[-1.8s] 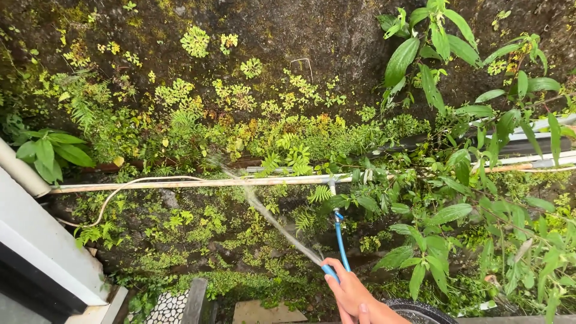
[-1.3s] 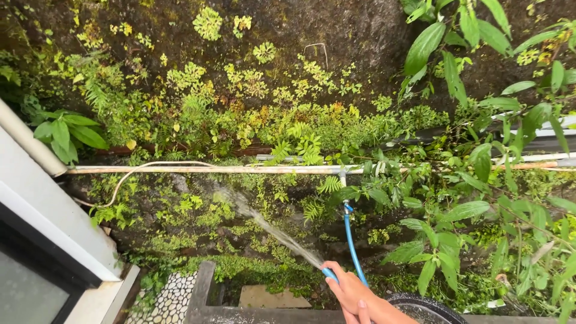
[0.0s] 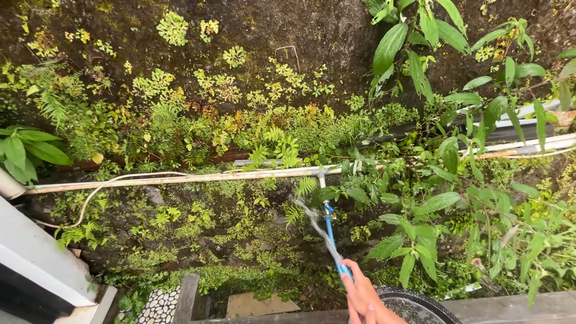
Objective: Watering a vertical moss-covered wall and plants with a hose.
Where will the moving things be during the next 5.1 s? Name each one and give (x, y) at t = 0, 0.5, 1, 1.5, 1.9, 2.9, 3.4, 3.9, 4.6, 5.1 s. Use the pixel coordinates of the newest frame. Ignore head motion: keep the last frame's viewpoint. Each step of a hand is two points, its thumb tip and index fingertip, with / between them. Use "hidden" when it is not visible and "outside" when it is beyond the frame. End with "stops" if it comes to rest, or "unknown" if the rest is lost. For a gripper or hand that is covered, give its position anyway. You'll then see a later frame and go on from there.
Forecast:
blue garden hose: (345, 271) (344, 274) (373, 273) (386, 274) (393, 272) (391, 296) (394, 300) (422, 300) (432, 300) (417, 295)
left hand: (353, 289)/(352, 277) (366, 303)/(351, 282) (389, 316)/(364, 294) (392, 317)/(366, 295) (390, 315)/(369, 297) outside outside outside outside/(400, 320) (390, 319)/(391, 313)
right hand: (343, 274)/(342, 262) (342, 277)/(341, 266) (368, 275)/(369, 264) (380, 274)/(383, 265) (390, 271)/(391, 266) (390, 292)/(388, 290) (391, 295)/(390, 293) (420, 297)/(420, 292) (430, 295)/(434, 290) (411, 289)/(418, 288)

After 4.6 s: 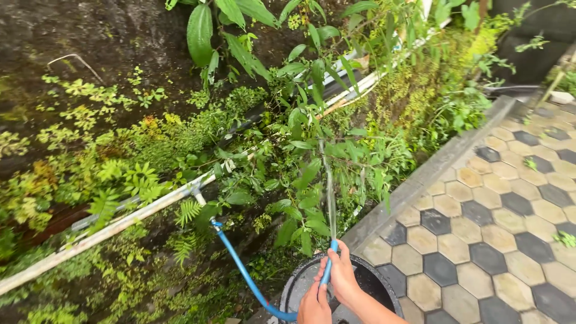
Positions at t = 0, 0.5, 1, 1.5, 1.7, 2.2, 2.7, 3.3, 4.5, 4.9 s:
blue garden hose: (333, 249) (323, 250) (314, 245) (326, 244) (327, 247) (328, 242) (330, 237) (335, 237) (351, 236) (351, 235)
left hand: (322, 284)/(318, 279) (312, 281)/(312, 275) (305, 279)/(306, 269) (309, 274)/(313, 264) (310, 275)/(314, 264) (310, 271)/(314, 260) (309, 265)/(314, 255) (313, 265)/(317, 254) (327, 263)/(331, 255) (327, 262)/(332, 250)
right hand: (329, 249)/(331, 241) (316, 250)/(320, 245) (304, 246)/(310, 238) (314, 243)/(322, 238) (317, 245)/(325, 241) (316, 241)/(325, 236) (317, 236)/(330, 231) (323, 236)/(336, 230) (340, 236)/(352, 231) (341, 235)/(353, 229)

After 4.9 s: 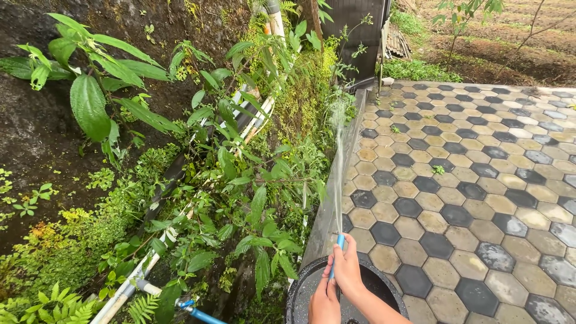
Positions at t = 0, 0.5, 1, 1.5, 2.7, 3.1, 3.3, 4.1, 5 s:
blue garden hose: (340, 242) (337, 242) (333, 242) (334, 238) (321, 238) (318, 236) (318, 236) (316, 237) (310, 237)
left hand: (333, 279)/(329, 266) (330, 280)/(326, 268) (327, 280)/(323, 268) (326, 277)/(323, 267) (319, 277)/(313, 267) (317, 276)/(312, 266) (317, 276)/(311, 264) (316, 276)/(312, 267) (313, 275)/(306, 265)
right hand: (335, 246)/(340, 235) (332, 246)/(337, 235) (328, 246)/(333, 234) (327, 243)/(332, 231) (315, 244)/(319, 229) (312, 244)/(316, 229) (312, 244)/(315, 229) (310, 244)/(314, 229) (304, 245)/(307, 229)

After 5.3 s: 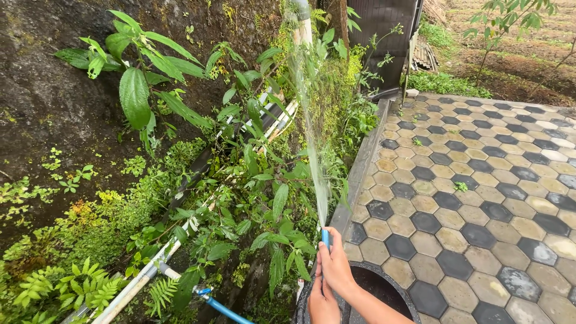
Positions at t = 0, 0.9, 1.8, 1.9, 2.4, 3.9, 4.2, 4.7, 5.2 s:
blue garden hose: (325, 238) (327, 238) (332, 234) (332, 234) (334, 238) (341, 247) (342, 251) (343, 252) (346, 243)
left hand: (326, 277)/(319, 264) (328, 276)/(321, 267) (331, 272)/(325, 265) (331, 272)/(325, 265) (332, 275)/(327, 267) (338, 283)/(332, 270) (338, 287)/(332, 274) (340, 288)/(334, 276) (340, 281)/(334, 269)
right hand: (320, 245)/(324, 229) (322, 245)/(325, 230) (326, 240)/(331, 225) (326, 241)/(331, 226) (328, 244)/(333, 230) (335, 251)/(340, 238) (336, 255)/(341, 243) (338, 257)/(342, 246) (340, 247)/(346, 234)

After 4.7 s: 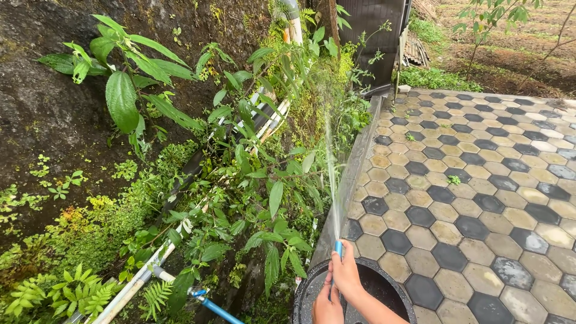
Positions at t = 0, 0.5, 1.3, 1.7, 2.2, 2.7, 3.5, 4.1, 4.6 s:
blue garden hose: (338, 248) (340, 239) (341, 239) (343, 239) (343, 239) (344, 239) (339, 249) (339, 258) (338, 264)
left hand: (336, 284)/(330, 272) (336, 276)/(329, 266) (336, 276)/(331, 263) (337, 276)/(331, 264) (337, 277)/(332, 267) (339, 276)/(333, 265) (337, 283)/(330, 272) (337, 292)/(331, 283) (337, 297)/(332, 288)
right hand: (333, 253)/(337, 242) (335, 243)/(340, 231) (336, 243)/(340, 232) (337, 244)/(341, 232) (337, 244)/(341, 232) (338, 244)/(343, 232) (333, 253)/(338, 241) (333, 261)/(337, 252) (333, 267)/(337, 258)

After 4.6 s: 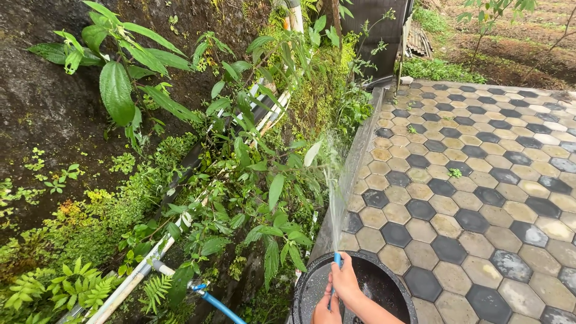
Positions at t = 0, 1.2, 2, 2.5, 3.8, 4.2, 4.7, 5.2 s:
blue garden hose: (337, 260) (328, 272) (326, 262) (285, 260) (239, 305) (246, 299) (268, 273) (291, 259)
left hand: (336, 293)/(331, 284) (332, 300)/(326, 293) (332, 298)/(326, 290) (304, 296)/(303, 288) outside/(273, 313) outside/(276, 312) (289, 309)/(284, 301) (304, 299)/(300, 294)
right hand: (332, 263)/(336, 255) (324, 276)/(327, 269) (321, 267)/(323, 256) (279, 271)/(278, 256) (233, 318)/(227, 301) (240, 311)/(235, 293) (262, 285)/(260, 268) (286, 267)/(287, 253)

